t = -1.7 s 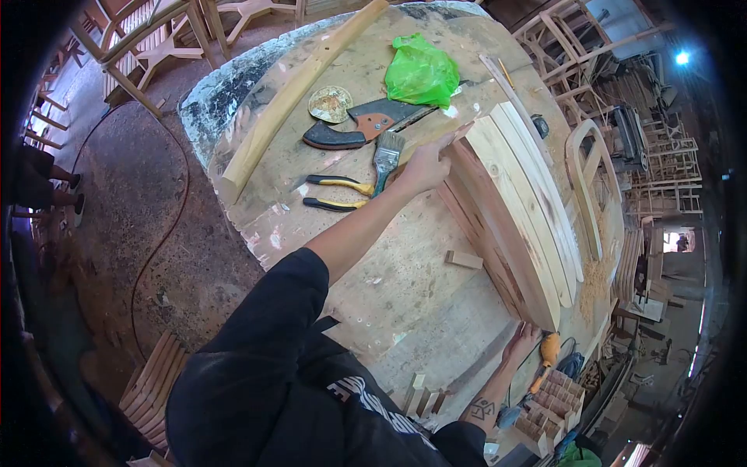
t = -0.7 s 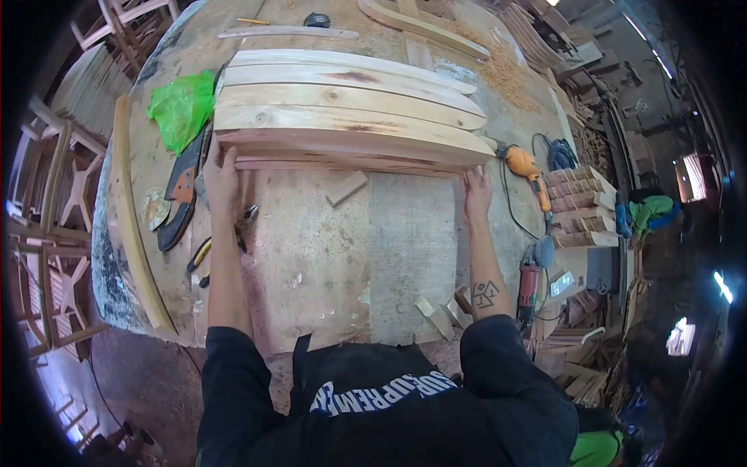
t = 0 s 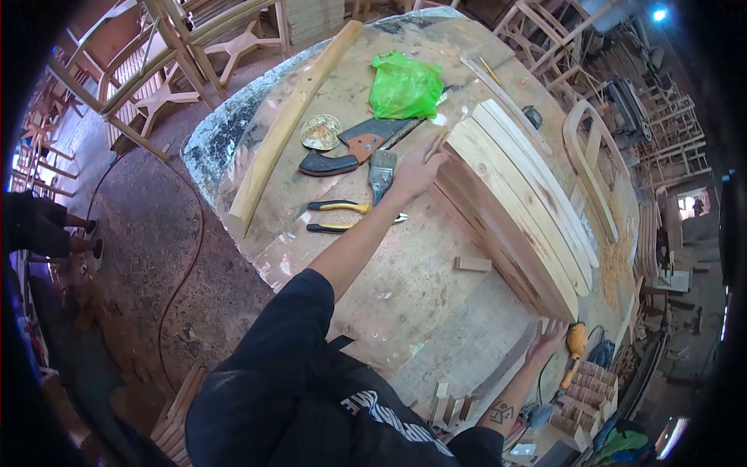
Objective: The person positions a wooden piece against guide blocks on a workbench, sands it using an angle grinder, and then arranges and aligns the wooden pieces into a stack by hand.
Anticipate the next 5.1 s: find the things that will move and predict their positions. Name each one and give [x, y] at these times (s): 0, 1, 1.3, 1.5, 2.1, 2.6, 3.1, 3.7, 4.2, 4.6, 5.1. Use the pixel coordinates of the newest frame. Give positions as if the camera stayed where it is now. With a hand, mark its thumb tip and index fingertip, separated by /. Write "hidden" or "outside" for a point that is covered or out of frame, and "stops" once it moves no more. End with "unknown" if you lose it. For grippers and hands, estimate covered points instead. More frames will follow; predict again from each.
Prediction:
stack of curved wooden slats: [514, 212] [524, 207] [525, 209] [518, 209] [515, 203] [517, 200] [510, 198] stops
left hand: [442, 156]/[435, 134] [459, 148]/[452, 122] [455, 148]/[450, 125] [458, 151]/[445, 127] [460, 149]/[449, 127] [449, 120]/[454, 114] [447, 115]/[460, 120] [442, 118]/[455, 125] [447, 112]/[453, 124] [445, 116]/[456, 124] [460, 96]/[471, 108]
right hand: [563, 323]/[567, 317] [580, 310]/[577, 303] [587, 304]/[579, 294] [588, 303]/[578, 292] [587, 301]/[579, 291] [599, 300]/[585, 288] [600, 293]/[580, 286] [607, 266]/[584, 271] [600, 263]/[588, 265] [598, 269]/[583, 267] [604, 268]/[593, 265]

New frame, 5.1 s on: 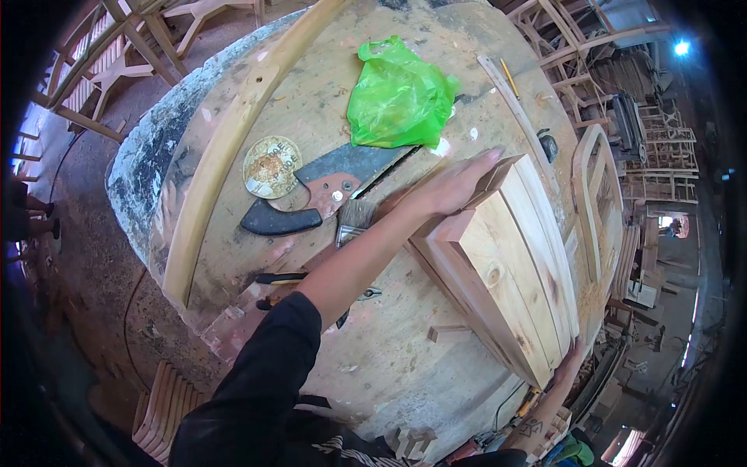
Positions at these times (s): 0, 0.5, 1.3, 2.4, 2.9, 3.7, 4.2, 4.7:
left hand: [491, 152]/[494, 157] [498, 156]/[503, 165] [497, 158]/[502, 168] [506, 174]/[504, 172] [440, 207]/[436, 184] [422, 264]/[404, 239] [405, 256]/[406, 244] [433, 331]/[427, 296]

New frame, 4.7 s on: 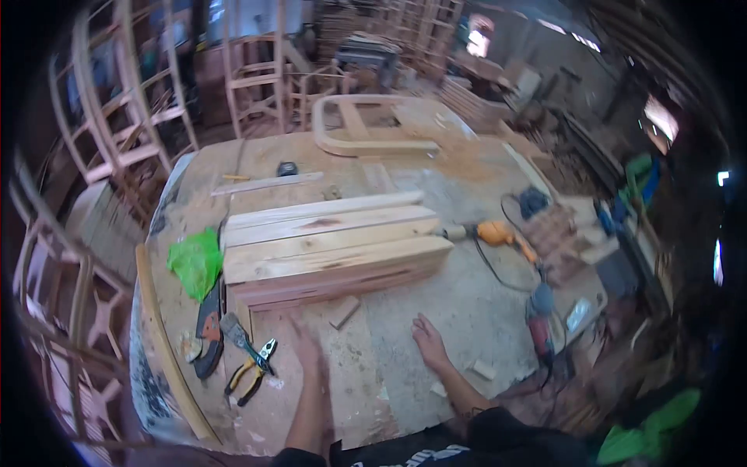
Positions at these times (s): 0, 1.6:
left hand: [302, 323]/[290, 314] [422, 388]/[405, 380]
right hand: [417, 325]/[422, 313] [603, 314]/[603, 310]

